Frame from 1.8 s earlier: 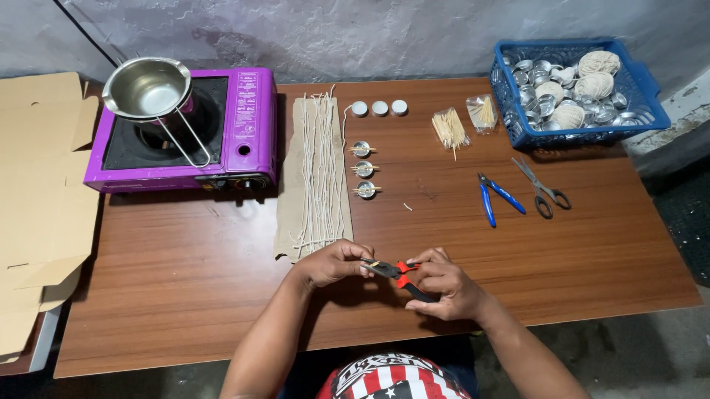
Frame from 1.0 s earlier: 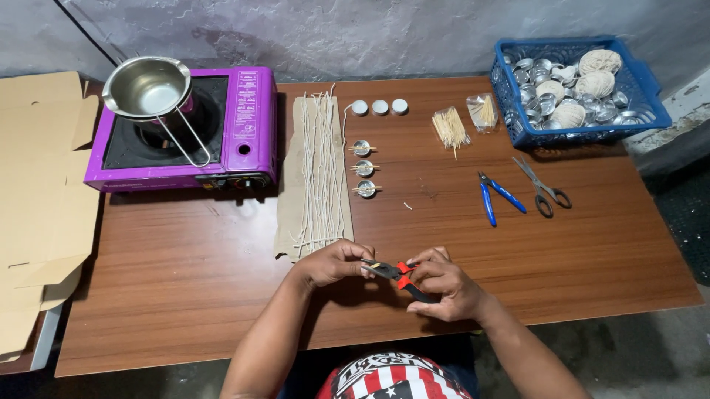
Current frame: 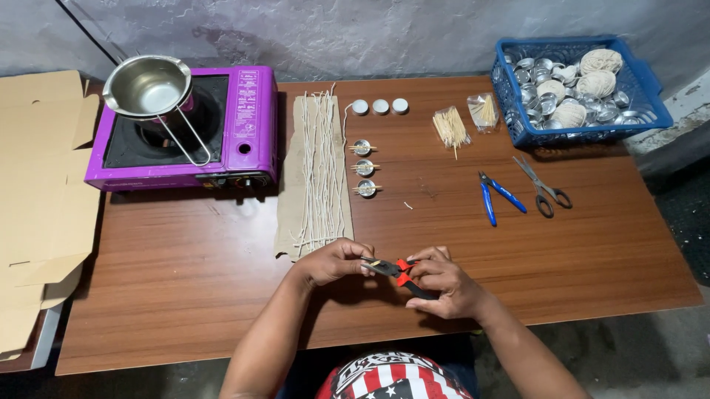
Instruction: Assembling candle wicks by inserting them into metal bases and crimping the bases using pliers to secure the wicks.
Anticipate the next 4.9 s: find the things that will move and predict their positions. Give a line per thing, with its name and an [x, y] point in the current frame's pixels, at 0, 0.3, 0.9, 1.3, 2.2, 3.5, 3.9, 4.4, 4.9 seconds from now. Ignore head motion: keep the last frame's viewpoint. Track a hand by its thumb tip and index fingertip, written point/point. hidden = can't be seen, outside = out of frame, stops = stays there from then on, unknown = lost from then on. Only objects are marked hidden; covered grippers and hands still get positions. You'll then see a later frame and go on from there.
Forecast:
red and black pliers: [399, 272] [400, 268] [399, 268] [400, 270] [402, 260] [400, 254] [419, 241] [468, 190] [470, 188]
wooden toothpick wick holder: [373, 264] [371, 262] [372, 261] [372, 261] [377, 239] [375, 234] [371, 231] [374, 225] [378, 231]
left hand: [373, 271]/[371, 274] [372, 267]/[371, 272] [374, 268]/[373, 273] [373, 268]/[372, 271] [374, 242]/[375, 244] [371, 238]/[373, 240] [369, 234]/[372, 234] [374, 235]/[372, 223] [375, 236]/[377, 229]
right hand: [406, 306]/[423, 296] [404, 310]/[420, 295] [406, 306]/[424, 295] [407, 306]/[425, 297] [401, 295]/[419, 290] [401, 286]/[419, 283] [419, 274]/[436, 273] [457, 211]/[473, 218] [456, 210]/[473, 213]

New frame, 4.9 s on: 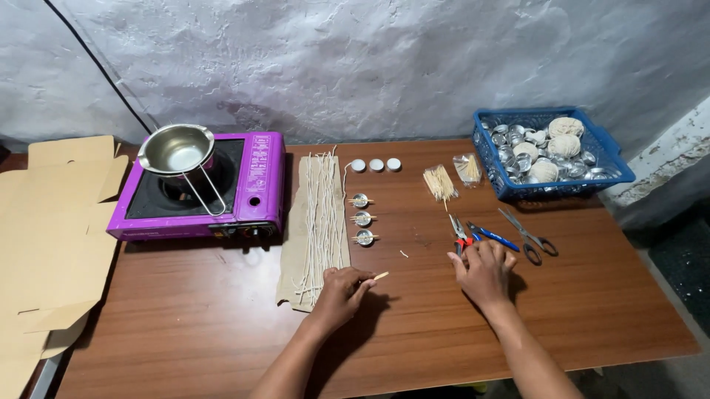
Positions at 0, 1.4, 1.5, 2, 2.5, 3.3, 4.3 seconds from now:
wooden toothpick wick holder: [377, 277] [421, 258] [421, 258] [388, 262] [387, 272] [386, 277] [388, 278]
short wick piece: [404, 254] hidden hidden [376, 266] [373, 269] [373, 271] [378, 275]
left hand: [375, 283]/[376, 276] [406, 256]/[403, 257] [402, 254]/[401, 257] [374, 270]/[374, 262] [375, 273]/[372, 265] [373, 273]/[367, 265] [374, 277]/[364, 265]
right hand: [451, 259]/[467, 261] [429, 262]/[425, 257] [429, 262]/[425, 257] [396, 271]/[393, 263] [393, 281]/[392, 270] [393, 286]/[392, 275] [393, 288]/[391, 277]

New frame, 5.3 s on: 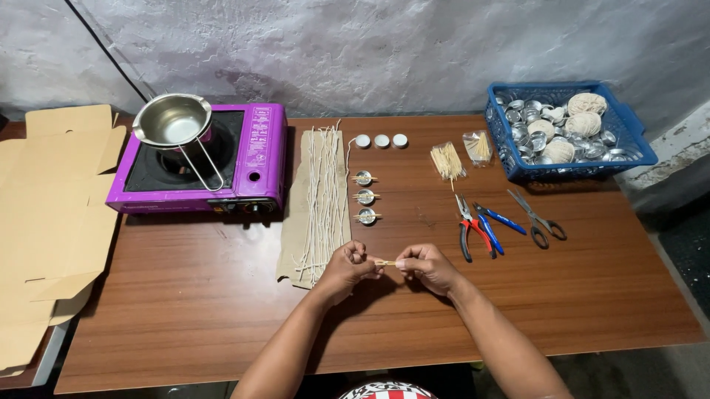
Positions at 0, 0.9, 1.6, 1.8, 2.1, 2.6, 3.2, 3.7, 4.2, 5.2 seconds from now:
wooden toothpick wick holder: [387, 263] [387, 269] [386, 260] [386, 260] [386, 262] [388, 257] [386, 249] [380, 244] stops
short wick piece: [380, 263] [382, 268] [378, 260] [379, 260] [379, 262] [384, 258] [383, 250] [376, 246] stops
aluminium tealight cup: hidden hidden hidden hidden hidden hidden hidden hidden [531, 136] [394, 179]
left hand: [378, 265]/[363, 252] [380, 271]/[363, 256] [376, 259]/[374, 252] [375, 261]/[373, 254] [375, 261]/[373, 254] [375, 266]/[380, 259] [374, 259]/[376, 254] [371, 255]/[371, 249] stops
right hand: [397, 265]/[396, 264] [396, 268]/[396, 269] [397, 262]/[396, 262] [398, 262]/[397, 263] [398, 262]/[398, 263] [399, 260]/[397, 258] [531, 143]/[532, 137] [520, 142]/[517, 141] [514, 137]/[520, 134] [393, 190]/[397, 166]

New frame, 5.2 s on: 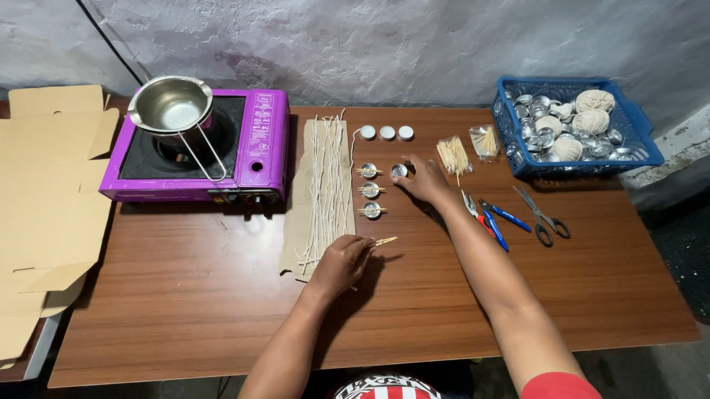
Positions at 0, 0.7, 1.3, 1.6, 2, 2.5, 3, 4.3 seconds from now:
wooden toothpick wick holder: [384, 242] [385, 242] [399, 169] stops
short wick piece: [379, 243] [382, 243] [398, 170] stops
left hand: [372, 249]/[374, 243] [372, 250]/[374, 244] [381, 259]/[379, 256] [378, 259]/[377, 256] [378, 257]/[375, 256] [376, 257]/[375, 253] [314, 240]/[320, 233] [335, 257]/[329, 255]
right hand: [399, 183]/[403, 158] [397, 242]/[395, 241] [410, 171]/[408, 166] [410, 171]/[408, 165] [411, 172]/[408, 165] [414, 172]/[411, 162] [444, 206]/[438, 199] [539, 232]/[548, 216]

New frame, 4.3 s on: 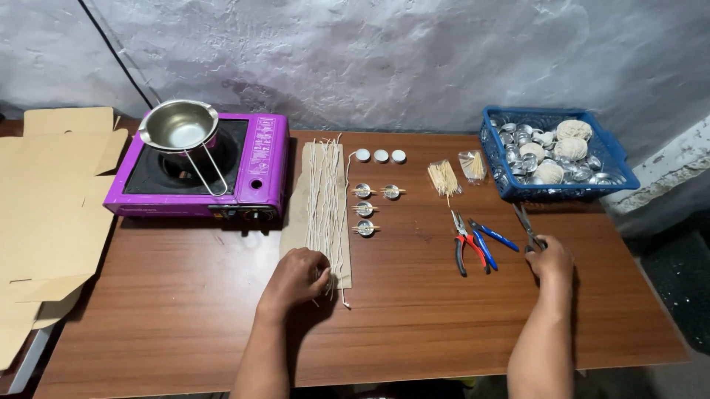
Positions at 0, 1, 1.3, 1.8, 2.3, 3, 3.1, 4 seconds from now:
black-handled scissors: [530, 234] [384, 294] [377, 293] [376, 295] [377, 296] [379, 301] [380, 302] [526, 226]
long white wick string: [328, 272] [360, 266] [360, 269] [360, 274] [362, 278] [362, 277] [361, 275] hidden
left hand: [331, 270]/[325, 268] [361, 271]/[353, 271] [357, 276]/[352, 275] [354, 280]/[350, 282] [358, 281]/[352, 287] [358, 285]/[354, 287] [361, 278]/[352, 283] [373, 279]/[369, 276]
right hand: [530, 253]/[538, 237] [387, 315]/[385, 310] [377, 308]/[378, 304] [372, 312]/[375, 308] [372, 308]/[377, 308] [374, 312]/[380, 314] [375, 316]/[380, 313] [533, 243]/[534, 225]

